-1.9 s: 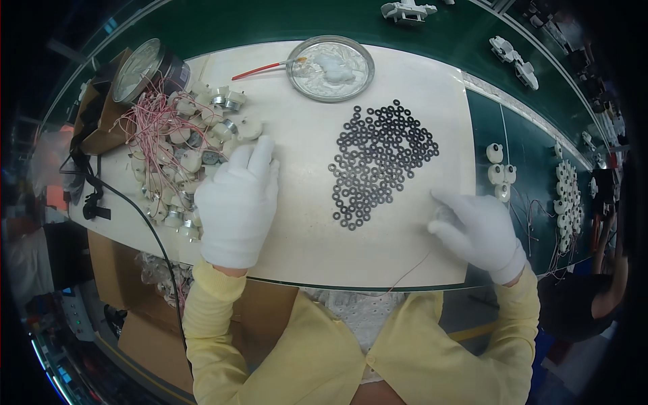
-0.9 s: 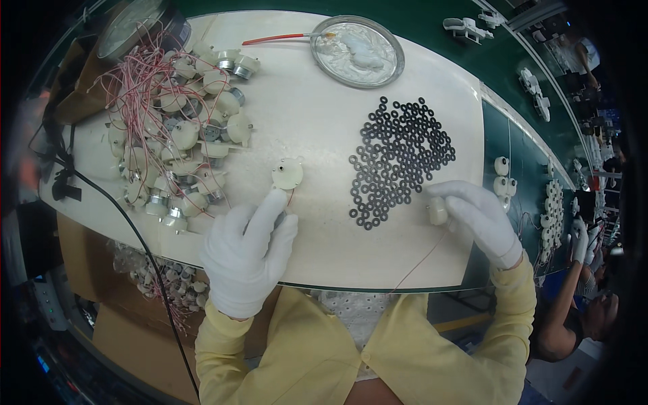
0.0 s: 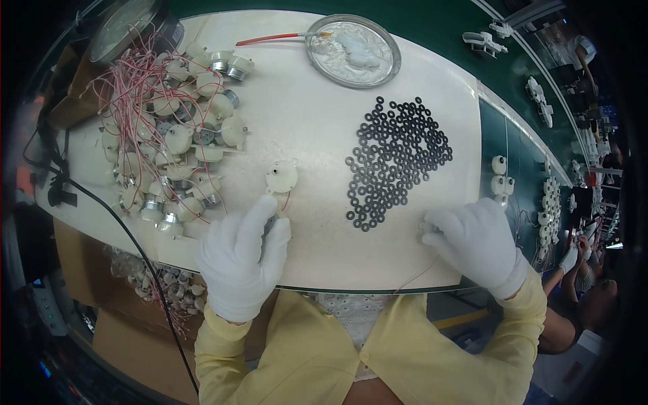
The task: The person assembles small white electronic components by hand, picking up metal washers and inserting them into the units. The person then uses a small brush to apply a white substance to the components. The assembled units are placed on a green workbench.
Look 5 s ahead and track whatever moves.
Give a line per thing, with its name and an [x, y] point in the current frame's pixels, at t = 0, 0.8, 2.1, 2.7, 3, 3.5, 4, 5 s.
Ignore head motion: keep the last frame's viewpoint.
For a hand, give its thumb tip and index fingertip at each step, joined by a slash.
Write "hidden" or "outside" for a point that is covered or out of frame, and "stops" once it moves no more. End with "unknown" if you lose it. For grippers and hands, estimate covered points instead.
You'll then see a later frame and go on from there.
white geared motor with wires: [428, 227] [461, 211] [496, 203] stops
white geared motor with wires: [271, 223] [262, 223] [257, 224] [258, 225] [252, 248] [432, 288] [456, 260] [432, 212]
white geared motor with wires: [281, 176] [281, 176] [281, 176] [281, 176] [281, 176] [281, 176] [275, 165] [284, 217]
left hand: [270, 223]/[268, 200] [260, 220]/[258, 196] [257, 220]/[252, 197] [264, 219]/[258, 195] [258, 247]/[248, 219] [369, 314]/[380, 273] [275, 175]/[264, 151] [293, 215]/[293, 191]
right hand: [426, 235]/[435, 220] [451, 222]/[461, 198] [477, 228]/[493, 233] [497, 220]/[501, 222] [467, 263]/[484, 235] [428, 317]/[421, 264] [448, 268]/[444, 220] [432, 220]/[429, 192]

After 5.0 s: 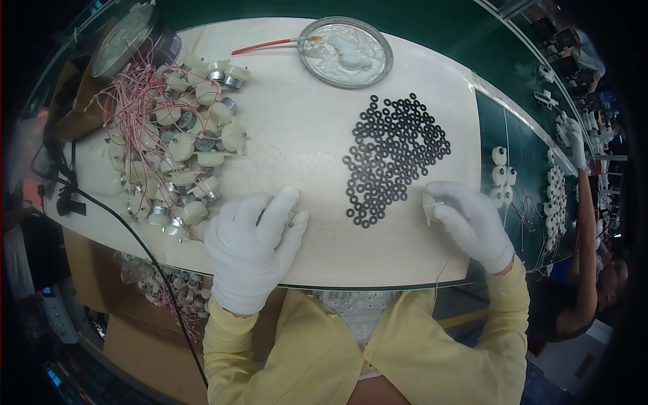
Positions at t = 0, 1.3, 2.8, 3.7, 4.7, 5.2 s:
white geared motor with wires: [432, 207] [461, 213] [499, 204] stops
white geared motor with wires: [287, 218] [282, 226] [271, 231] [433, 241] [410, 257] [406, 271]
pile of white motors with pink wires: [174, 142] [174, 142] [174, 142] [174, 142] [181, 144] [193, 153]
small black washer: hidden [464, 205] [492, 202] hidden hidden hidden
left hand: [295, 216]/[293, 192] [283, 222]/[284, 191] [278, 230]/[273, 196] [403, 268]/[393, 194] [286, 145]/[269, 120] [176, 190]/[131, 164]
right hand: [434, 215]/[429, 188] [473, 223]/[476, 203] [516, 207]/[524, 186] [455, 242]/[396, 208] [437, 246]/[382, 235] [423, 273]/[382, 248]

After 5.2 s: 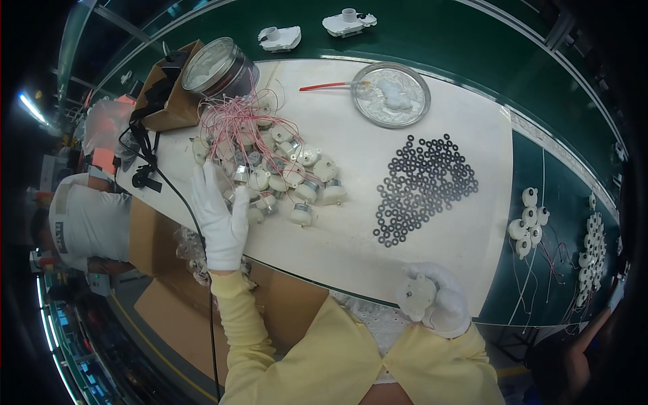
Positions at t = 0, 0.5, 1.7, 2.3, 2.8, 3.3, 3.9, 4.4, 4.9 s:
white geared motor with wires: [418, 294] [433, 299] [432, 254] [428, 245] [425, 243] [431, 256] [448, 265] [470, 267] [524, 278]
left hand: [244, 190]/[211, 162] [283, 186]/[246, 152] [346, 254]/[349, 233] [352, 273]/[351, 249] [350, 267]/[351, 244] [350, 266]/[348, 245] [341, 262]/[344, 244] [341, 262]/[341, 243] [334, 268]/[338, 251]
right hand: [430, 297]/[400, 268] [450, 285]/[420, 272] [434, 256]/[430, 236] [432, 256]/[422, 236] [436, 253]/[418, 241] [456, 270]/[436, 249] [453, 266]/[451, 251] [465, 276]/[481, 248] [513, 282]/[529, 261]

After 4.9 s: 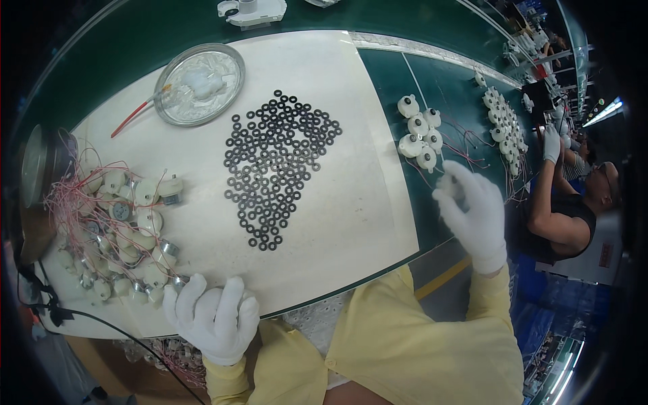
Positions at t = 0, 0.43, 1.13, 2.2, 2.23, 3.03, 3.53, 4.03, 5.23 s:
white geared motor with wires: [447, 186] [445, 168] stops
white geared motor with wires: hidden hidden [276, 364] [345, 217] [344, 215] [317, 215] [341, 238] [448, 151] [448, 151]
white geared motor with wires: [170, 189] [170, 189] [170, 189] hidden hidden hidden hidden hidden [244, 295]
left hand: [243, 297]/[234, 280] [259, 306]/[247, 290] [284, 356]/[256, 318] [224, 269]/[223, 253] [234, 285]/[235, 267] [263, 295]/[263, 267] [263, 300]/[263, 272] [255, 299]/[258, 274] [249, 302]/[230, 272]
right hand: [436, 197]/[443, 168] [450, 178]/[446, 150] [276, 340]/[266, 357] [343, 220]/[323, 200] [344, 219]/[324, 199] [312, 230]/[297, 210] [340, 247]/[335, 232] [393, 210]/[389, 185] [470, 156]/[466, 126]

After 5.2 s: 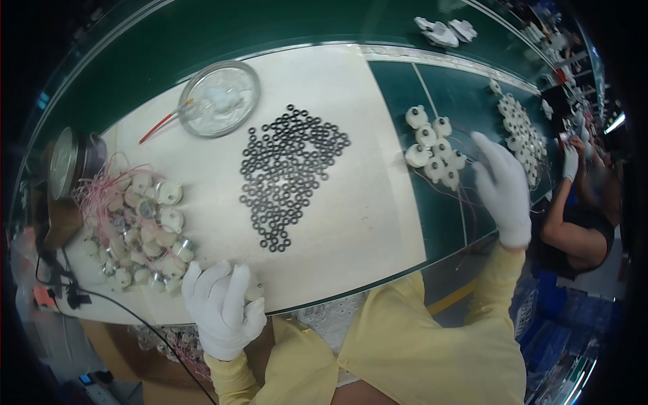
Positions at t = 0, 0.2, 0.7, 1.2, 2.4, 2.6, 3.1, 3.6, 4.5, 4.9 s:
white geared motor with wires: [252, 291] [263, 291] [384, 261] [366, 226] [327, 197] [315, 205] [328, 225] [341, 225] [326, 234] [352, 218]
white geared motor with wires: [169, 192] [169, 192] [169, 192] hidden [211, 262] [239, 271] hidden hidden hidden [265, 277]
left hand: [257, 298]/[242, 270] [271, 302]/[248, 264] [328, 299]/[299, 249] [180, 195]/[168, 173] [217, 259]/[195, 238] [243, 269]/[223, 249] [269, 279]/[253, 256] stops
right hand: [481, 167]/[476, 137] [381, 275]/[385, 250] [366, 292]/[361, 230] [369, 237]/[363, 205] [332, 198]/[323, 180] [317, 212]/[310, 192] [334, 234]/[326, 214] [339, 232]/[335, 212] [330, 246]/[326, 224] [354, 208]/[348, 201]

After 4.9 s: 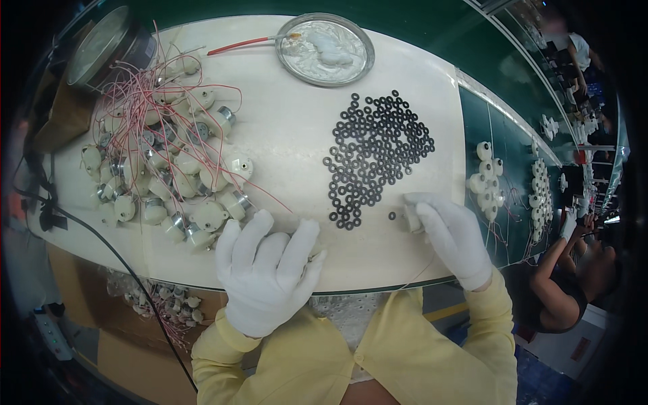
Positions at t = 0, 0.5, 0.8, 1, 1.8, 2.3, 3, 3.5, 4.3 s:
white geared motor with wires: [412, 217] [401, 218] [402, 223] [399, 222] [423, 209] [431, 207] [427, 205] [425, 219] [409, 230]
small black washer: [392, 216] [392, 216] [396, 216] [398, 217] [406, 217] [406, 217] [406, 217] [406, 217] hidden
right hand: [419, 209]/[411, 200] [400, 219]/[402, 204] [398, 228]/[411, 222] [395, 229]/[409, 225] [438, 194]/[436, 188] [422, 215]/[429, 189] [427, 198]/[426, 191] [425, 210]/[420, 206] [409, 239]/[413, 223]

